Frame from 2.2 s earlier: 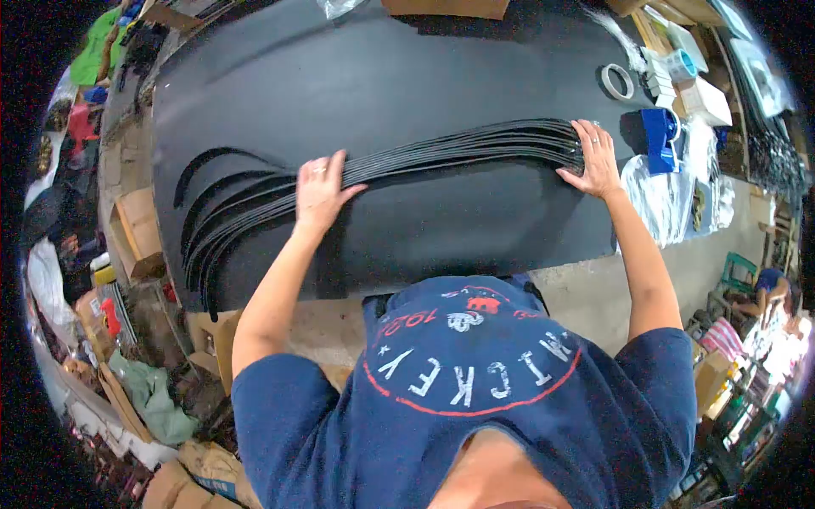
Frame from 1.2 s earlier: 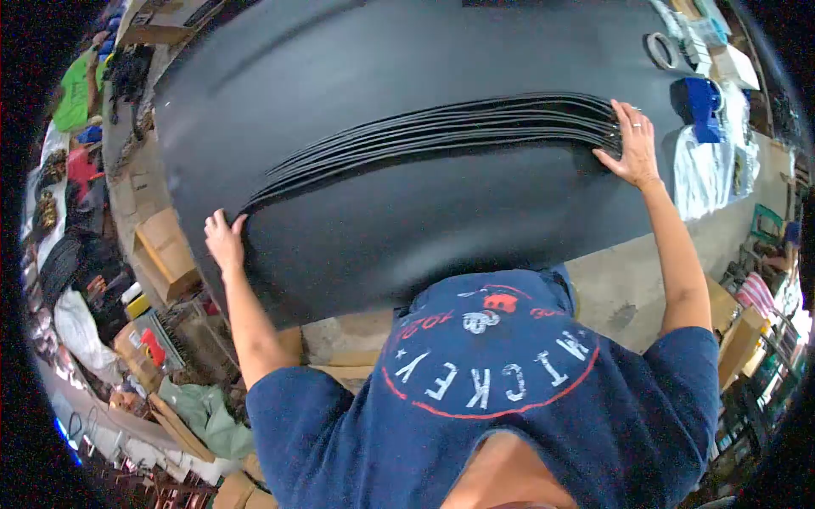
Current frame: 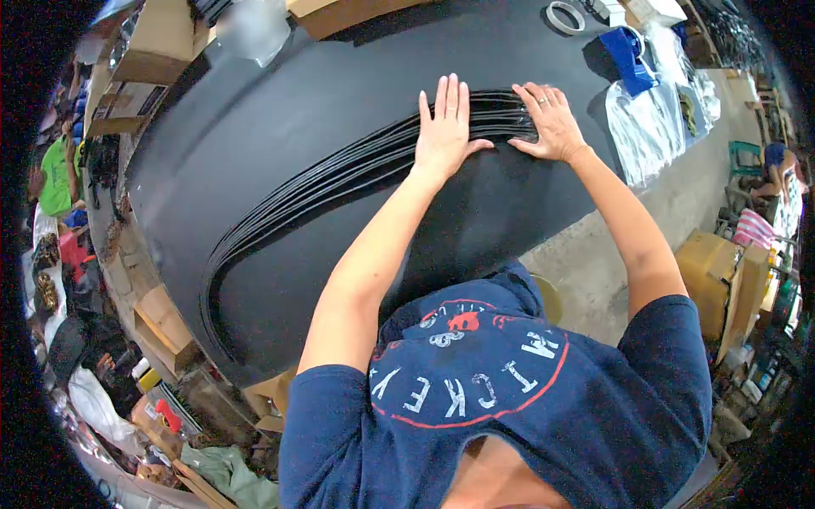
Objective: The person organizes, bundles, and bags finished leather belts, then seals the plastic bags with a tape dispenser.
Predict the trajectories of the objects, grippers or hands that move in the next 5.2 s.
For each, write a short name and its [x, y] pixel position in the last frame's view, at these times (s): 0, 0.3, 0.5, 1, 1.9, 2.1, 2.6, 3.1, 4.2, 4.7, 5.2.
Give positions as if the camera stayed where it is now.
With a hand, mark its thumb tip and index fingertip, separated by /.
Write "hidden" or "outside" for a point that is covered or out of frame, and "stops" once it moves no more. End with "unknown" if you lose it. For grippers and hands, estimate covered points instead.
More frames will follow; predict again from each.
bundle of black leather belts: [357, 165] [364, 162] [383, 152] [386, 151] [400, 137] [397, 141] [385, 140] [392, 107] [405, 98] stops
left hand: [492, 148]/[464, 85] [493, 141]/[471, 87] [509, 142]/[497, 87] [509, 139]/[501, 95] [508, 141]/[517, 90] [505, 139]/[515, 94] [505, 133]/[514, 86] [480, 136]/[525, 106] [471, 148]/[523, 106] stops
right hand: [513, 139]/[518, 84] [514, 138]/[519, 84] [514, 139]/[520, 84] [520, 147]/[520, 83] [528, 151]/[527, 89] [540, 163]/[527, 92] [530, 153]/[527, 92] [561, 151]/[536, 112] [546, 134]/[526, 139] [541, 133]/[528, 137] [545, 139]/[535, 139]

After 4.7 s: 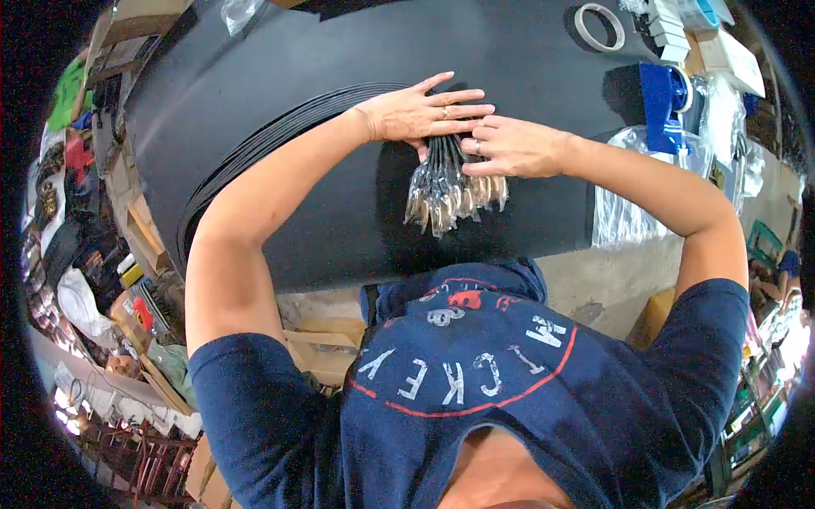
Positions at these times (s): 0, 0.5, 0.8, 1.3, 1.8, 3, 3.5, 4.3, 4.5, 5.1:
bundle of black leather belts: [337, 101] [334, 102] [333, 103] [328, 107] [314, 109] [263, 156] [262, 160] [262, 157] [263, 157] [302, 179]
left hand: [414, 159]/[486, 126] [410, 158]/[484, 122] [413, 160]/[484, 128] [423, 154]/[485, 129] [423, 159]/[482, 134] [330, 139]/[319, 109] [318, 179]/[308, 160] [321, 175]/[315, 158] [320, 173]/[319, 155] [312, 151]/[311, 136]
right hand: [491, 168]/[471, 170] [494, 176]/[480, 174] [493, 183]/[485, 178] [485, 190]/[443, 201] [471, 208]/[405, 233] [336, 186]/[331, 151] [329, 172]/[335, 141] [370, 166]/[319, 188] [346, 176]/[317, 213] [351, 208]/[295, 214]

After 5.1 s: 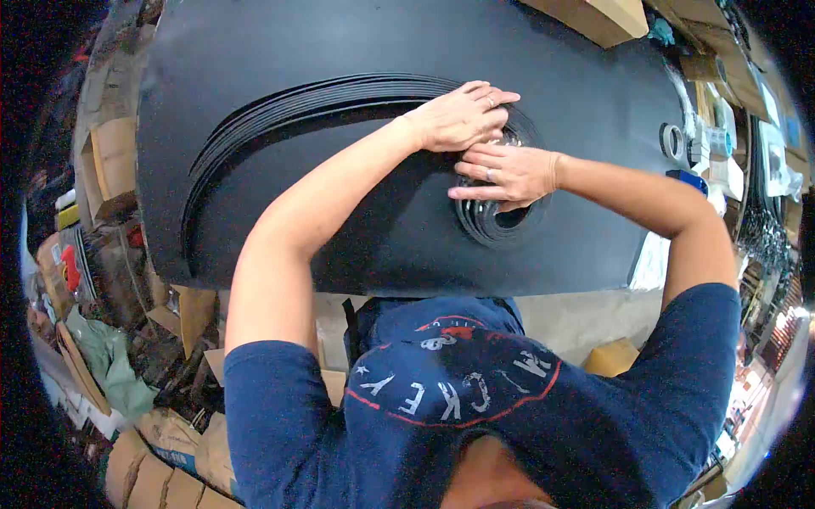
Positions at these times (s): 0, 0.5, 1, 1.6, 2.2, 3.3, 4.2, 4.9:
bundle of black leather belts: [465, 159] [461, 154] [476, 152] [484, 160] [506, 159] [494, 160] [515, 194] [512, 187]
left hand: [493, 137]/[497, 122] [473, 103]/[498, 79] [461, 122]/[465, 89] [458, 156]/[431, 100] [477, 134]/[481, 82] [475, 157]/[438, 88] [524, 153]/[578, 107] [484, 162]/[488, 103]
right hand: [504, 211]/[453, 194] [467, 172]/[469, 122] [474, 152]/[507, 116] [475, 152]/[511, 117] [570, 123]/[601, 102] [490, 133]/[502, 75] [547, 189]/[605, 179] [533, 153]/[539, 93]

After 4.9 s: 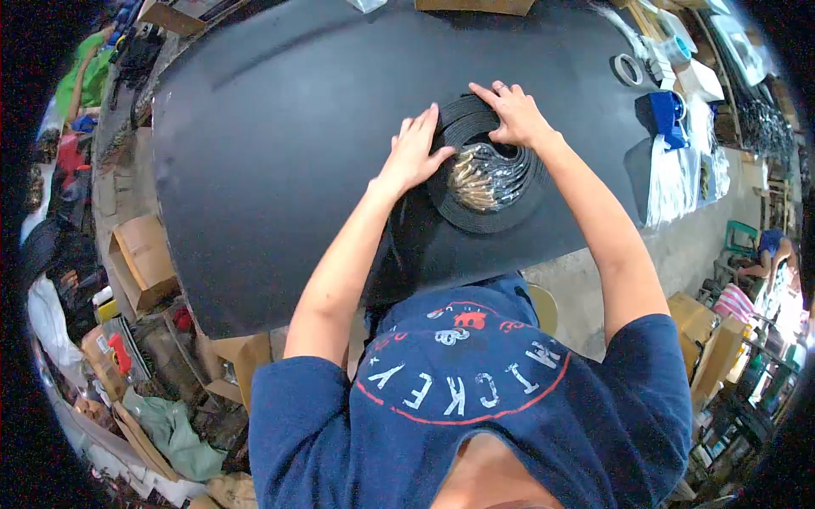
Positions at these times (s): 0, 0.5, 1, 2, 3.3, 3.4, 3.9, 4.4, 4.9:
bundle of black leather belts: [484, 165] [485, 171] [486, 175] [456, 205] [499, 194] [500, 187] [490, 177] stops
clear plastic bag: [672, 181] [672, 181] [672, 181] [672, 181] [687, 171] [680, 167] [539, 51] [295, 33] [320, 59]
left hand: [450, 153]/[433, 103] [443, 170]/[421, 123] [445, 171]/[419, 122] [660, 161]/[629, 156] [656, 122]/[652, 133] [643, 118]/[639, 126] [398, 23]/[412, 24] [201, 112]/[230, 80] [291, 91]/[298, 81]
right hand: [494, 131]/[473, 78] [487, 140]/[445, 99] [485, 147]/[422, 122] [415, 139]/[413, 123] [451, 108]/[441, 101] [445, 100]/[435, 93] [478, 151]/[429, 131] [488, 152]/[428, 130] [487, 154]/[427, 130]

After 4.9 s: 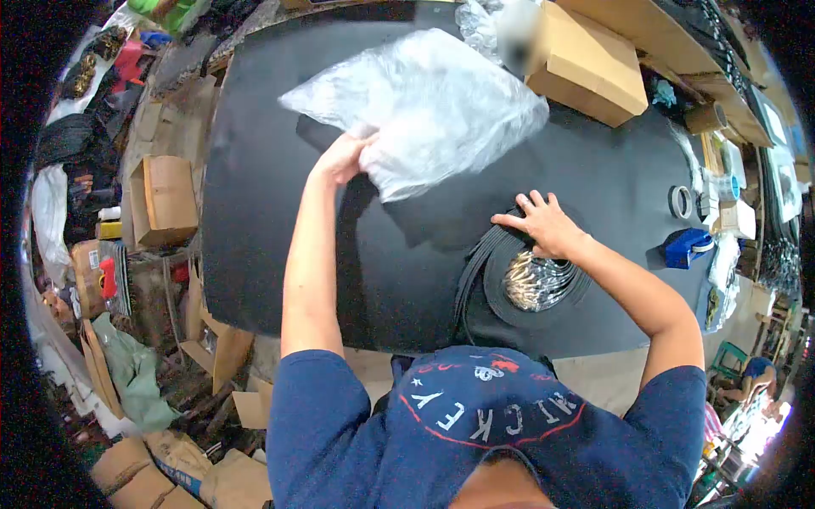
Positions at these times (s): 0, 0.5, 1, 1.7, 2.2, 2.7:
bundle of black leather belts: [528, 276] [532, 276] [532, 285] [503, 278] [499, 261] [491, 249]
clear plastic bag: [420, 112] [403, 158] [408, 147] [448, 158] [439, 140] [433, 148]
left hand: [380, 129]/[387, 119] [349, 173]/[298, 157] [452, 215]/[446, 203] [481, 232]/[485, 213] [444, 230]/[424, 204] [411, 246]/[406, 218]
right hand: [536, 254]/[493, 217] [541, 250]/[493, 217] [537, 251]/[482, 236] [494, 248]/[444, 256] [497, 231]/[443, 219] [485, 208]/[429, 203]

